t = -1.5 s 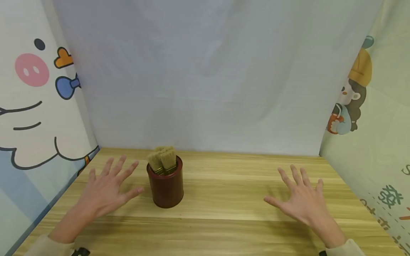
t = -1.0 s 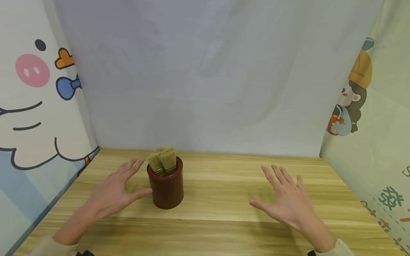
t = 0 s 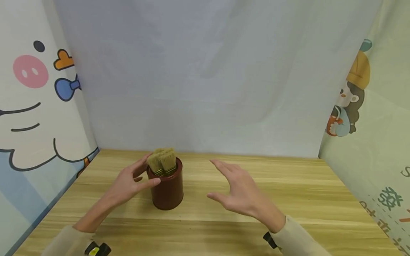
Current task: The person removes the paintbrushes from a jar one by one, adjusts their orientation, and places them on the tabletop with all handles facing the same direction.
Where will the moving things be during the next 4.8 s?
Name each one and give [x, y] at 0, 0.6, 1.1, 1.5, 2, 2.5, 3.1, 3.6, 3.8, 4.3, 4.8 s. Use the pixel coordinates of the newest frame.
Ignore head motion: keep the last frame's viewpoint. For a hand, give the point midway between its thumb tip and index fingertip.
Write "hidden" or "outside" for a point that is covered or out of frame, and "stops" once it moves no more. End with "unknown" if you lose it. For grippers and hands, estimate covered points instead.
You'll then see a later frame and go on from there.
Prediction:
yellow-handled paintbrush: [169, 165] [169, 165] [169, 165] [169, 165] [168, 165] [169, 165] [169, 165] [168, 163] [168, 160] [170, 149] [181, 138]
right hand: [206, 174] [182, 164] [174, 159] [172, 158] [171, 160] [170, 159] [170, 159] [169, 154] [169, 149] [173, 134] [183, 121]

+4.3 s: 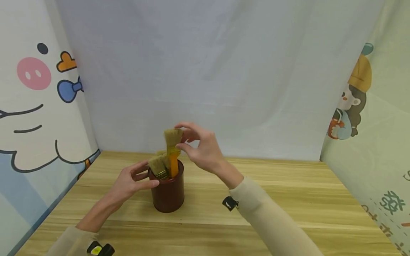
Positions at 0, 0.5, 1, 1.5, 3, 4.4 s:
yellow-handled paintbrush: [172, 151] [184, 140] [197, 146] [205, 161] [204, 187] [203, 195]
right hand: [175, 136] [185, 123] [199, 130] [206, 143] [204, 166] [202, 175]

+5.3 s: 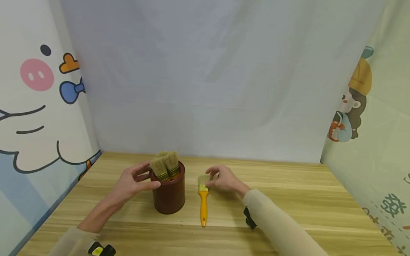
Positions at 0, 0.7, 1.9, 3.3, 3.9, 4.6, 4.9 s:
right hand: [203, 177] [205, 167] [194, 168] [173, 161] [172, 163] [173, 160] [173, 158]

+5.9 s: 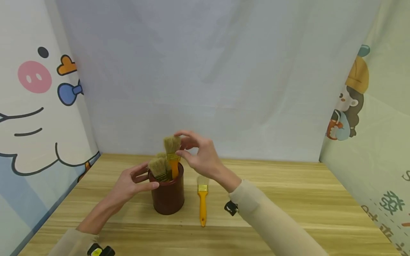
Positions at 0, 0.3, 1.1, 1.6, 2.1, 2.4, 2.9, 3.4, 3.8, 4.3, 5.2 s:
yellow-handled paintbrush: [173, 157] [174, 151] [196, 142] [211, 159] [217, 173] [219, 179] [220, 188] [220, 193] [218, 195] stops
right hand: [174, 143] [176, 135] [198, 126] [210, 142] [216, 154] [218, 159] [219, 165] [219, 170] [217, 172] [217, 174] [215, 176]

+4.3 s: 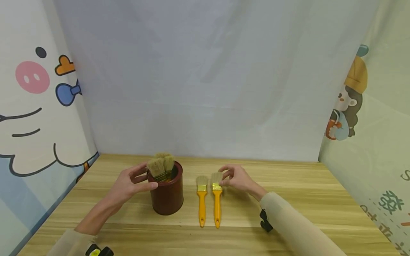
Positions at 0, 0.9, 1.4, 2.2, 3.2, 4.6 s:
yellow-handled paintbrush: [217, 197] [215, 199] [215, 199] [216, 206] stops
right hand: [216, 175] [215, 177] [215, 177] [217, 172] [200, 171] [165, 169]

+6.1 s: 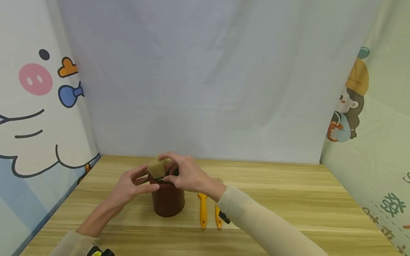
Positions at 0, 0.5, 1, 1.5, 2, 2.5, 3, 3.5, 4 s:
yellow-handled paintbrush: [158, 171] [158, 171] [161, 171] [165, 166] [170, 157] [177, 146] [193, 149] [209, 167] [226, 181]
right hand: [161, 167] [161, 168] [162, 165] [167, 154] [171, 142] [179, 129] [196, 131] [211, 149] [226, 160]

